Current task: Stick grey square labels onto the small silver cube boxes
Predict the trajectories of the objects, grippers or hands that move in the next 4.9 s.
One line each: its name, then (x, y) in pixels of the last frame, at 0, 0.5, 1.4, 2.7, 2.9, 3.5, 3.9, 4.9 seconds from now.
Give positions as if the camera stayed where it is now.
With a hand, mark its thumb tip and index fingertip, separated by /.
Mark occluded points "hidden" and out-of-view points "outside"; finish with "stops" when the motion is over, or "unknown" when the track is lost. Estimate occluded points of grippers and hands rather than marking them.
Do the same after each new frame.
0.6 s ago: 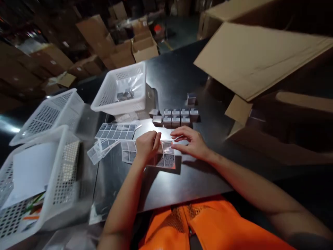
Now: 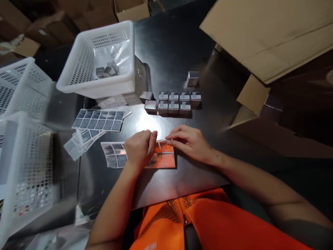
sheet of grey square labels: (142, 154) (141, 157) (145, 163) (152, 172) (152, 172) (153, 172) (145, 160) (141, 161)
small silver cube box: (185, 108) (185, 108) (185, 116) (172, 140) (172, 140) (172, 140) (146, 124) (144, 122)
grey square label: hidden (167, 146) (196, 91) (174, 140) (174, 140) (174, 141) (147, 122) (144, 121)
grey square label: hidden hidden (166, 169) (170, 188) (171, 188) (172, 188) (166, 160) (166, 156)
left hand: (155, 131)/(150, 145) (157, 130)/(151, 144) (153, 130)/(151, 140) (170, 146)/(172, 131) (170, 146)/(172, 131) (170, 148)/(172, 131) (152, 130)/(141, 117) unknown
right hand: (168, 142)/(165, 140) (168, 143)/(161, 137) (184, 118)/(193, 91) (176, 139)/(183, 117) (176, 139)/(183, 117) (174, 138)/(183, 118) (166, 159)/(170, 142) (167, 150)/(163, 148)

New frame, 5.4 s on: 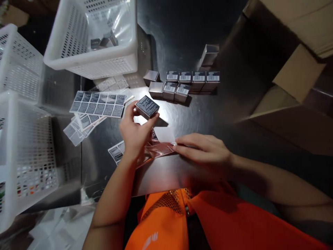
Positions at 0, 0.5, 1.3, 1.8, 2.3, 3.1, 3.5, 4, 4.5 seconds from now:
sheet of grey square labels: (146, 151) (150, 151) (162, 163) (163, 163) (162, 163) (163, 164) (163, 164) (161, 164) (161, 164)
small silver cube box: (147, 108) (152, 110) (183, 130) (184, 131) (184, 131) (183, 132) (183, 131) (183, 133) (248, 122)
grey square label: (166, 148) (190, 157) (186, 132) (187, 133) (186, 132) (186, 132) (184, 132) (184, 139) hidden
left hand: (156, 115)/(141, 103) (158, 120)/(146, 104) (177, 141)/(181, 120) (179, 141)/(181, 120) (178, 141)/(182, 120) (178, 141)/(181, 120) (179, 141)/(181, 121) (178, 138)/(179, 120) (178, 135)/(175, 113)
right hand: (184, 148)/(173, 150) (204, 154)/(207, 156) (193, 129)/(202, 108) (193, 129)/(201, 108) (193, 129)/(202, 107) (194, 129)/(202, 107) (192, 128)/(206, 107) (185, 134)/(186, 104) (238, 132)/(238, 107)

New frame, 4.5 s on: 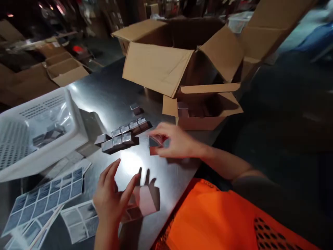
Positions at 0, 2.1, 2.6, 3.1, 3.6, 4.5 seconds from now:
sheet of grey square labels: (122, 212) (101, 218) (102, 206) (101, 206) (112, 201) (123, 205)
grey square label: hidden hidden hidden hidden (123, 179) (129, 133)
left hand: (133, 172)/(119, 159) (109, 179)/(115, 184) (99, 173)/(103, 176) (102, 177)/(106, 181) (105, 170)/(109, 175) (121, 169)/(122, 173)

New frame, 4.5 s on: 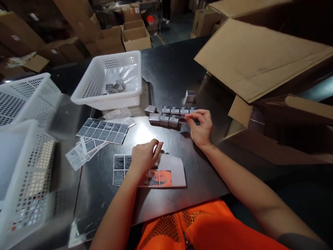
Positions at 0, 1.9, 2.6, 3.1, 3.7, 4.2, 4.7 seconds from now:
sheet of grey square labels: (150, 172) (165, 185) (161, 176) (164, 182) (166, 179) stops
small silver cube box: (174, 122) (174, 122) (171, 142) (174, 149) (176, 150) stops
grey square label: (182, 117) hidden hidden (183, 135) (180, 148) stops
left hand: (159, 144)/(156, 146) (179, 156)/(175, 152) (174, 151)/(161, 128) (180, 158)/(171, 136) (179, 157)/(172, 140) stops
right hand: (187, 115)/(186, 116) (213, 165)/(228, 136) (176, 147)/(179, 122) (177, 155)/(190, 129) (183, 144)/(183, 128) (182, 146)/(186, 129) (182, 145)/(187, 129)

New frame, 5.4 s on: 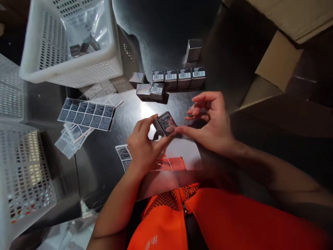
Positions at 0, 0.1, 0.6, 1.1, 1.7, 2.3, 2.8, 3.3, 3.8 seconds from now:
sheet of grey square labels: (160, 160) (153, 156) (150, 153) (165, 170) (167, 172) (168, 173) (170, 186) (164, 176) (159, 165)
small silver cube box: (165, 124) (154, 120) (146, 118) (167, 127) (177, 131) (176, 131) (188, 146) outside (327, 92)
grey square label: (167, 123) (155, 118) (148, 114) hidden hidden hidden hidden hidden hidden
grey square label: (177, 164) (170, 156) (160, 151) (188, 122) (179, 132) (177, 132) (181, 149) hidden hidden
left hand: (173, 131)/(157, 115) (164, 125)/(147, 113) (156, 120)/(141, 112) (166, 140)/(158, 120) (171, 144)/(167, 123) (173, 144)/(167, 124) (174, 154)/(177, 130) (157, 141)/(168, 133) (150, 148)/(152, 149)
right hand: (173, 135)/(189, 106) (170, 157)/(174, 129) (169, 149)/(164, 149) (190, 118)/(192, 102) (183, 126)/(194, 102) (181, 127)/(195, 103) (191, 151)/(175, 115) outside (331, 96)/(329, 77)

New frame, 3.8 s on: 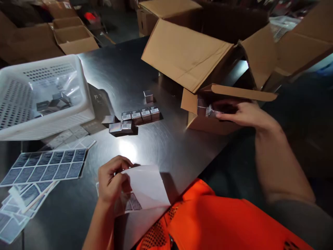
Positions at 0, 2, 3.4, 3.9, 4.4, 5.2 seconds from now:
sheet of grey square labels: (136, 191) (149, 188) (148, 183) (148, 183) (137, 173) (141, 172)
small silver cube box: (127, 127) (130, 149) (141, 155) (140, 155) (121, 149) (119, 146)
grey square label: hidden hidden (139, 155) (141, 155) (121, 148) hidden
grey square label: hidden (142, 193) (150, 189) (150, 190) (139, 175) (142, 167)
left hand: (125, 177)/(128, 177) (136, 157)/(126, 144) (140, 163)/(135, 147) (141, 163)/(135, 146) (126, 155)/(113, 145) (124, 154)/(111, 148)

